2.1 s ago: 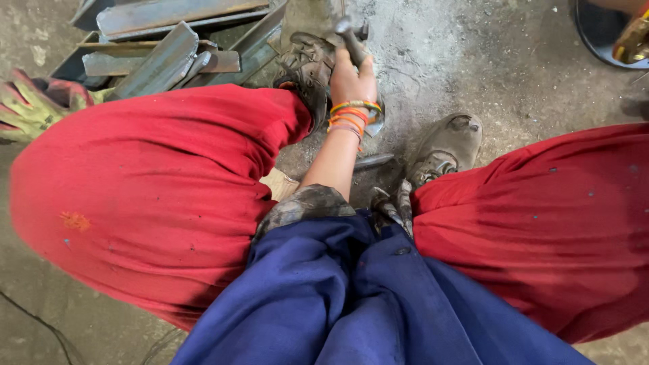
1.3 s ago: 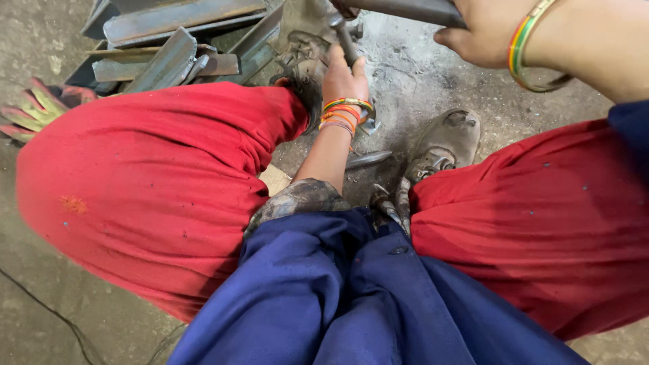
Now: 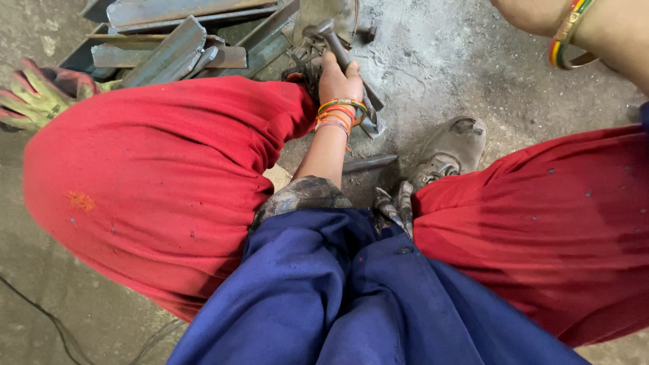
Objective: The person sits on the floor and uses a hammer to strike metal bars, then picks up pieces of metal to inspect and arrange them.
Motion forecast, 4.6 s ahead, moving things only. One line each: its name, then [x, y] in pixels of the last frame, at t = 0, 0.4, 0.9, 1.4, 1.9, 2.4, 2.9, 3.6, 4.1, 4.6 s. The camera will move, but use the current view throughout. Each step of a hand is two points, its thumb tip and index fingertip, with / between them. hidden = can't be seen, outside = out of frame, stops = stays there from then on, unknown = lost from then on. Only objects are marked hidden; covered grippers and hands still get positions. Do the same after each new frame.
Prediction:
steel hammer: hidden outside outside outside [524, 30] [526, 26] [525, 54] [527, 54] [534, 44] [528, 33]
twisted steel chisel: [345, 61] [354, 59] [352, 54] [355, 53] [333, 73] [382, 110] [346, 115] [348, 88] [332, 81] [314, 85]
short steel angle iron: [365, 109] [365, 109] [365, 109] [365, 109] [365, 109] [365, 109] [365, 109] [354, 83] [357, 84] [342, 79]
left hand: [355, 63]/[338, 54] [367, 69]/[351, 55] [363, 67]/[347, 51] [366, 67]/[351, 53] [341, 62]/[336, 68] [391, 111]/[383, 111] [369, 95]/[370, 99] [380, 91]/[378, 95] [362, 71]/[361, 73] [335, 67]/[331, 72]
right hand: [436, 25]/[461, 19] [437, 7]/[465, 5] [445, 17]/[466, 6] [433, 21]/[456, 5] [522, 31]/[555, 17] [546, 48]/[583, 28] [550, 71]/[589, 52] [548, 69]/[572, 55] [554, 61]/[585, 43] [547, 49]/[587, 40]

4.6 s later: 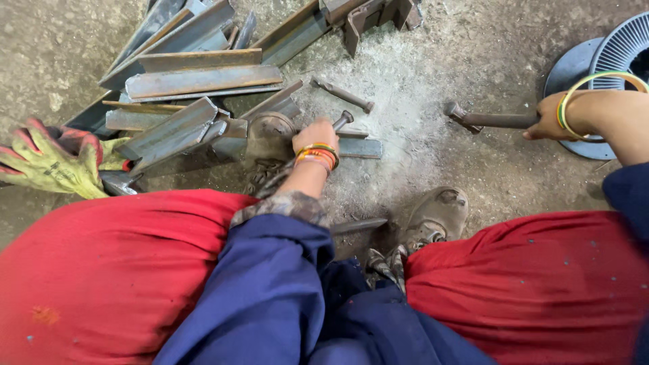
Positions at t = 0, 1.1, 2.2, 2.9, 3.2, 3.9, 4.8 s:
steel hammer: [509, 121] [512, 120] [371, 120] [363, 115] [386, 120] [393, 95] [410, 112]
twisted steel chisel: [309, 144] [336, 142] [340, 144] [355, 132] [354, 133] [359, 131] [374, 133]
left hand: [331, 131]/[327, 133] [332, 136]/[336, 136] [345, 138]/[352, 136] [367, 127]/[372, 128] [365, 129]/[371, 128] [368, 130]/[374, 128] [383, 132]/[387, 125]
right hand: [525, 138]/[560, 134] [533, 136]/[568, 129] [380, 134]/[411, 113] [375, 137]/[415, 117] [396, 138]/[434, 121] [410, 133]/[450, 116] [425, 136]/[466, 124]

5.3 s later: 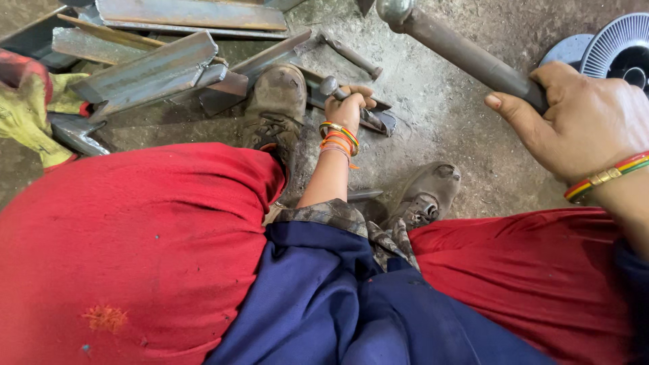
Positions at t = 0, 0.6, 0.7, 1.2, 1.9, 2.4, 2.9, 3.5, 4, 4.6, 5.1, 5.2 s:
steel hammer: [479, 63] [432, 104] [439, 93] [454, 82] [503, 71] [486, 86] [501, 150] [483, 141] [474, 166] stops
twisted steel chisel: [350, 102] [380, 109] [376, 106] [374, 106] [377, 104] [392, 106] [318, 123] [331, 130] [418, 192] [427, 172] [445, 158] [454, 152]
left hand: [360, 101]/[368, 94] [390, 107]/[397, 109] [388, 106]/[395, 107] [385, 113]/[393, 112] [388, 105]/[397, 106] [406, 108]/[414, 113] [315, 107]/[317, 103] [342, 124]/[340, 132] [410, 195]/[417, 177] [345, 131]/[360, 94] [365, 137]/[367, 87] [371, 135]/[368, 82]
right hand: [490, 101]/[542, 103] [455, 129]/[496, 121] [461, 122]/[500, 112] [475, 115]/[517, 112] [521, 118]/[564, 119] [515, 131]/[552, 132] [544, 159]/[565, 153] [530, 175]/[526, 160] [430, 201]/[436, 173] [434, 184]/[436, 185] [457, 170]/[462, 163] [470, 165]/[475, 158]

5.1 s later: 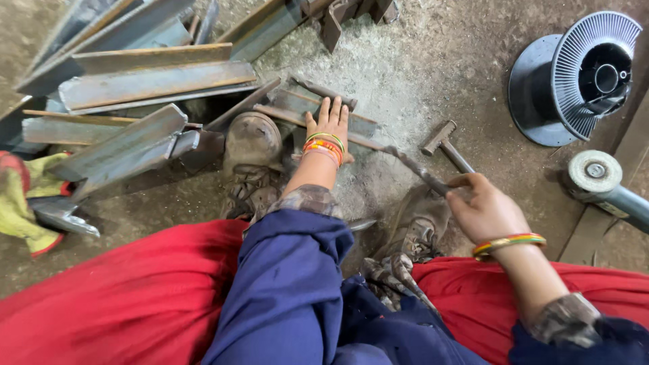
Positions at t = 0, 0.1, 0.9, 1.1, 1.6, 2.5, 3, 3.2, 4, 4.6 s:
twisted steel chisel: [434, 181] [443, 176] [431, 187] [423, 187] [426, 192] hidden hidden hidden hidden [405, 163]
short steel angle iron: [319, 124] [321, 122] [324, 123] [326, 123] [324, 124] [331, 126] [318, 132] [324, 142] [336, 127] [336, 127]
left hand: [350, 160]/[344, 106] [355, 157]/[344, 103] [360, 157]/[349, 104] [359, 159]/[348, 106] [356, 154]/[347, 105] [332, 141]/[332, 114] [322, 127]/[320, 122] [328, 132]/[326, 128] [393, 186]/[407, 150] [412, 148]/[411, 152]
right hand: [448, 196]/[454, 184] [461, 191]/[466, 179] [444, 197]/[444, 187] [438, 204]/[441, 194] [439, 205]/[442, 194] [453, 202]/[456, 190] [428, 190]/[427, 185] [424, 188]/[425, 184] [410, 174]/[421, 172] [456, 143]/[471, 143]

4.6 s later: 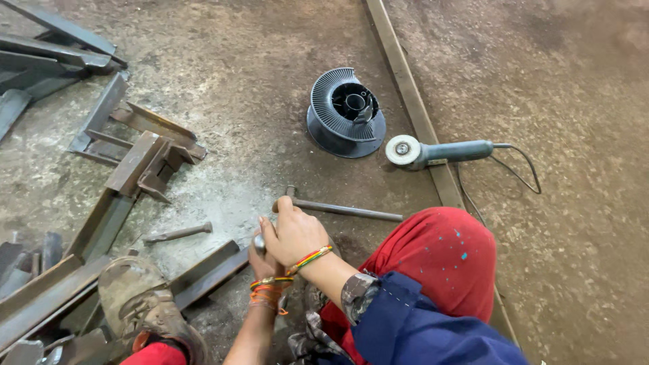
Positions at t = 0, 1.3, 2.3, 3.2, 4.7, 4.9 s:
left hand: [274, 230]/[280, 231] [286, 254]/[275, 261] [269, 248]/[268, 250] [243, 237]/[256, 238] [265, 244]/[259, 235] [266, 242]/[259, 237]
right hand: [261, 220]/[280, 208] [285, 255]/[283, 237] [277, 250]/[281, 236] [292, 250]/[295, 235] [270, 242]/[282, 238] [267, 242]/[280, 242]

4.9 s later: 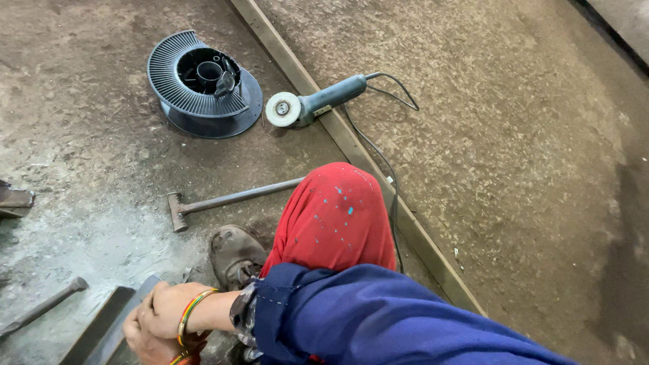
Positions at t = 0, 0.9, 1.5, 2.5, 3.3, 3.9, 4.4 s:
steel hammer: [233, 198] [233, 198] [252, 214] [234, 240] [135, 322] [142, 360] [143, 287]
twisted steel chisel: hidden [150, 343] [145, 343] [150, 354] [158, 343] [161, 350] [164, 355]
left hand: [160, 302]/[149, 300] [155, 327]/[138, 326] [153, 325]/[142, 330] [151, 342]/[144, 348] [164, 328]/[155, 337] [174, 333]/[163, 338] [166, 339]/[156, 345]
right hand: [141, 313]/[168, 299] [176, 260]/[194, 239] [253, 233]/[257, 213] [247, 248]/[253, 226] [169, 314]/[154, 292] [168, 359]/[159, 331] [159, 294]/[174, 270]

